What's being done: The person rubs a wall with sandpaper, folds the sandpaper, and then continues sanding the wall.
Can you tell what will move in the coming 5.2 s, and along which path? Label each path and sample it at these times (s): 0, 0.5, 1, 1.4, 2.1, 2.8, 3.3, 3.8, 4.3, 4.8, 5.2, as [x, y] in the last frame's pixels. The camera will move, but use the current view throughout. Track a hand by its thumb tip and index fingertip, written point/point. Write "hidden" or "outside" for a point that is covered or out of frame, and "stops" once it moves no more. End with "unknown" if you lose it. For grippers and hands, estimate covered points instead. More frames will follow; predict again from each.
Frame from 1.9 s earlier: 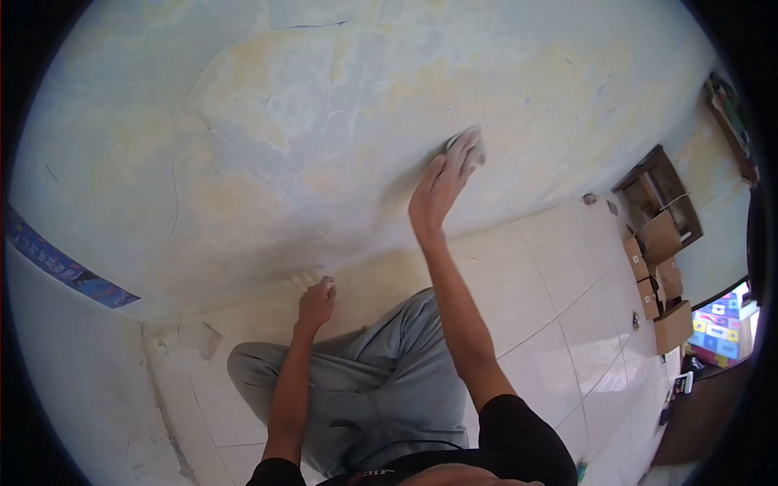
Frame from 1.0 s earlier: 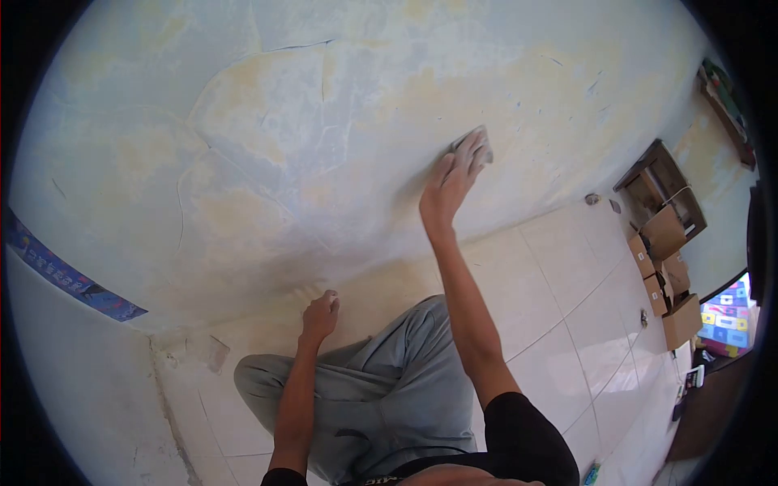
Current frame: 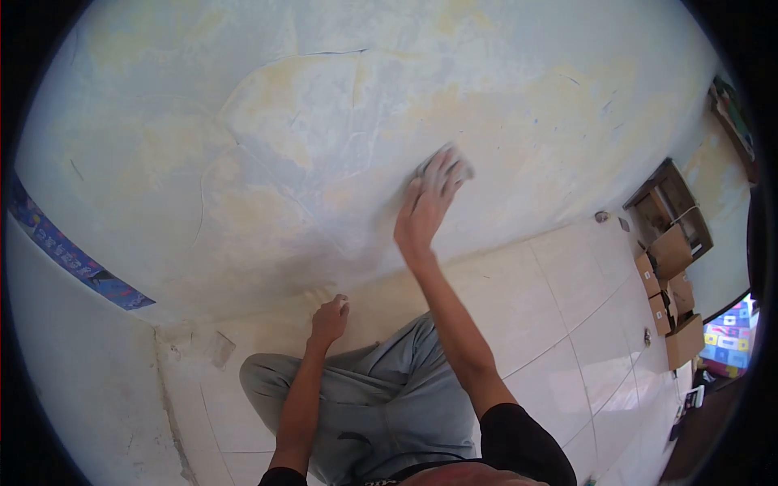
folded sandpaper sheet: [447, 166] [464, 147] [460, 158] [426, 200] [464, 145] [427, 199] [433, 190] [436, 180] [436, 179] [442, 157] [442, 132]
right hand: [410, 177]/[437, 148] [424, 156]/[454, 129] [424, 168]/[451, 141] [401, 212]/[415, 183] [427, 163]/[455, 131] [404, 209]/[427, 181] [405, 207]/[422, 175] [404, 197]/[425, 165] [406, 197]/[424, 164] [410, 178]/[427, 142] [404, 155]/[428, 117]

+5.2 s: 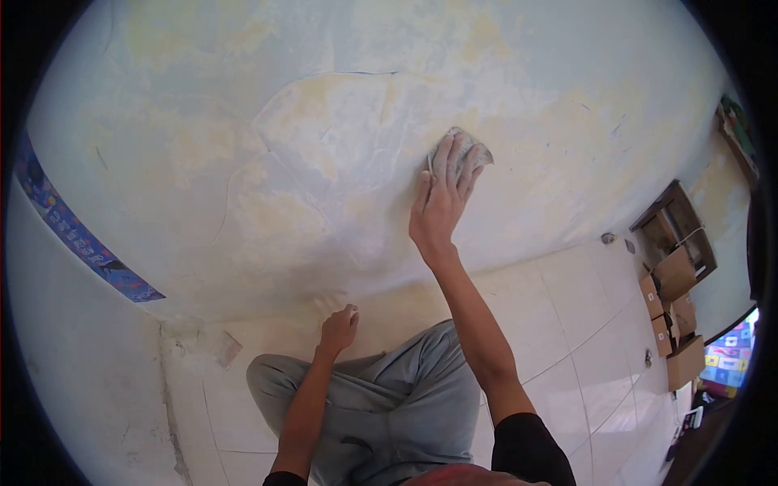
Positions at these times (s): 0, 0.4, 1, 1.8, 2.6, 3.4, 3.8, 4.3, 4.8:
folded sandpaper sheet: [461, 153] [452, 171] [455, 150] [431, 213] hidden [424, 202] [436, 207] [410, 192] [395, 196]
right hand: [424, 173]/[448, 138] [419, 185]/[440, 150] [418, 176]/[434, 136] [404, 227]/[416, 195] unknown

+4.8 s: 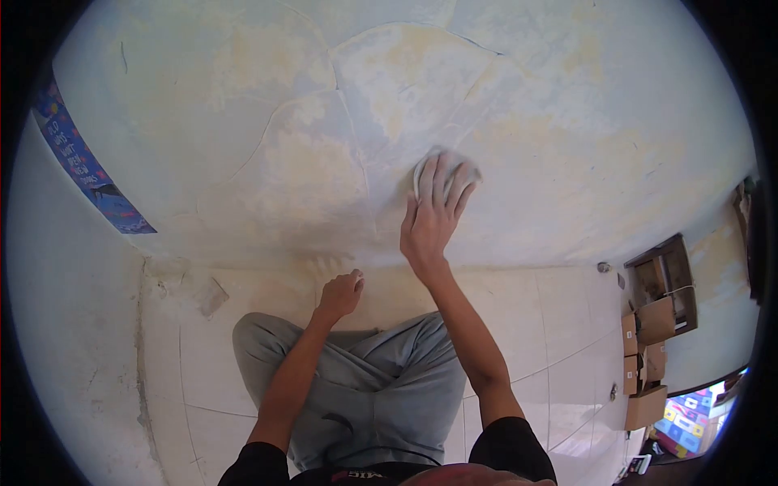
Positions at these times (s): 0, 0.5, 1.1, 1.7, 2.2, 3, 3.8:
folded sandpaper sheet: [445, 175] [496, 114] [471, 150] [457, 161] [474, 144] [504, 113] [460, 165]
right hand: [409, 191]/[432, 155] [454, 128]/[489, 90] [430, 164]/[459, 127] [421, 172]/[449, 134] unknown

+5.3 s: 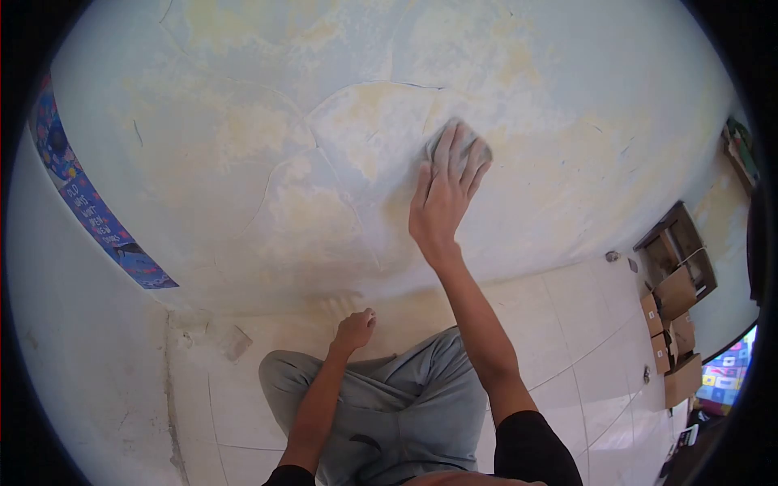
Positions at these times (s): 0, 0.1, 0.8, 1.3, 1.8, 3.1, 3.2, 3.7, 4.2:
folded sandpaper sheet: [459, 146] [460, 141] [439, 194] [442, 184] hidden [463, 131] [461, 134] [456, 149] [451, 163]
right hand: [421, 165]/[448, 127] [423, 157]/[454, 120] [412, 207]/[431, 175] [413, 199]/[434, 163] unknown

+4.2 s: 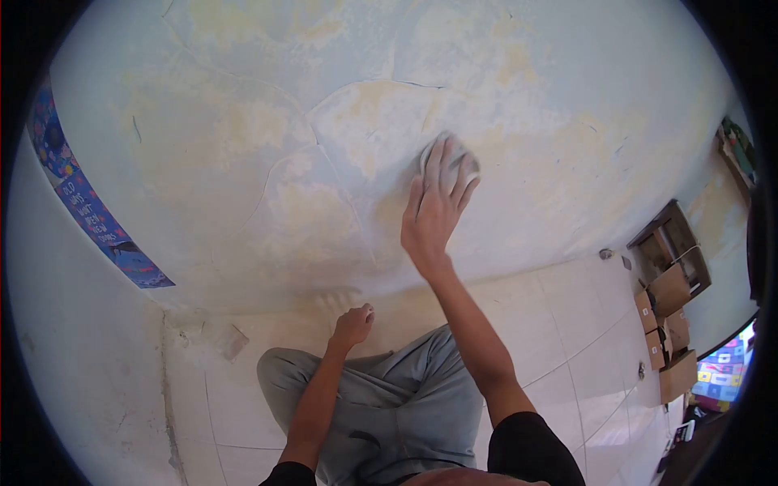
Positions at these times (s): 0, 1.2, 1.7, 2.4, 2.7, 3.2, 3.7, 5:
folded sandpaper sheet: [449, 160] [447, 171] [437, 179] [472, 136] [423, 189] [422, 190] [417, 193] [449, 137]
right hand: [421, 174]/[445, 140] [417, 183]/[440, 150] [407, 191]/[431, 158] [440, 149]/[468, 117] [396, 203]/[414, 168] [397, 204]/[412, 169] [387, 209]/[404, 172] [419, 154]/[433, 114]

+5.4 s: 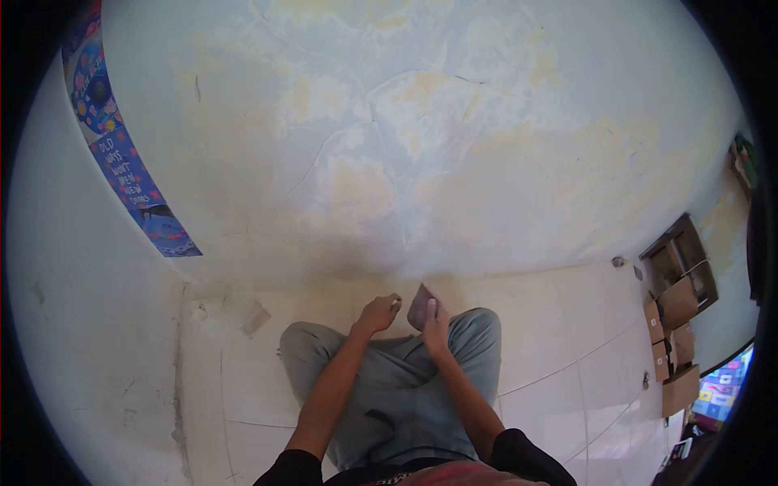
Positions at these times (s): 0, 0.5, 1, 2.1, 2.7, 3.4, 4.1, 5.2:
folded sandpaper sheet: [422, 307] [409, 314] [412, 318] [458, 253] [413, 172] [409, 168] [426, 179] [417, 170]
left hand: [399, 299]/[397, 298] [403, 307]/[394, 298] [408, 318]/[393, 304] [393, 269]/[389, 257] [391, 280]/[393, 274] [386, 283]/[386, 274] stops
right hand: [432, 296]/[428, 289] [416, 310]/[412, 306] [422, 316]/[414, 313] [450, 252]/[449, 233] [396, 186]/[396, 153] [399, 192]/[393, 155] [416, 196]/[409, 162] [408, 183]/[403, 149]

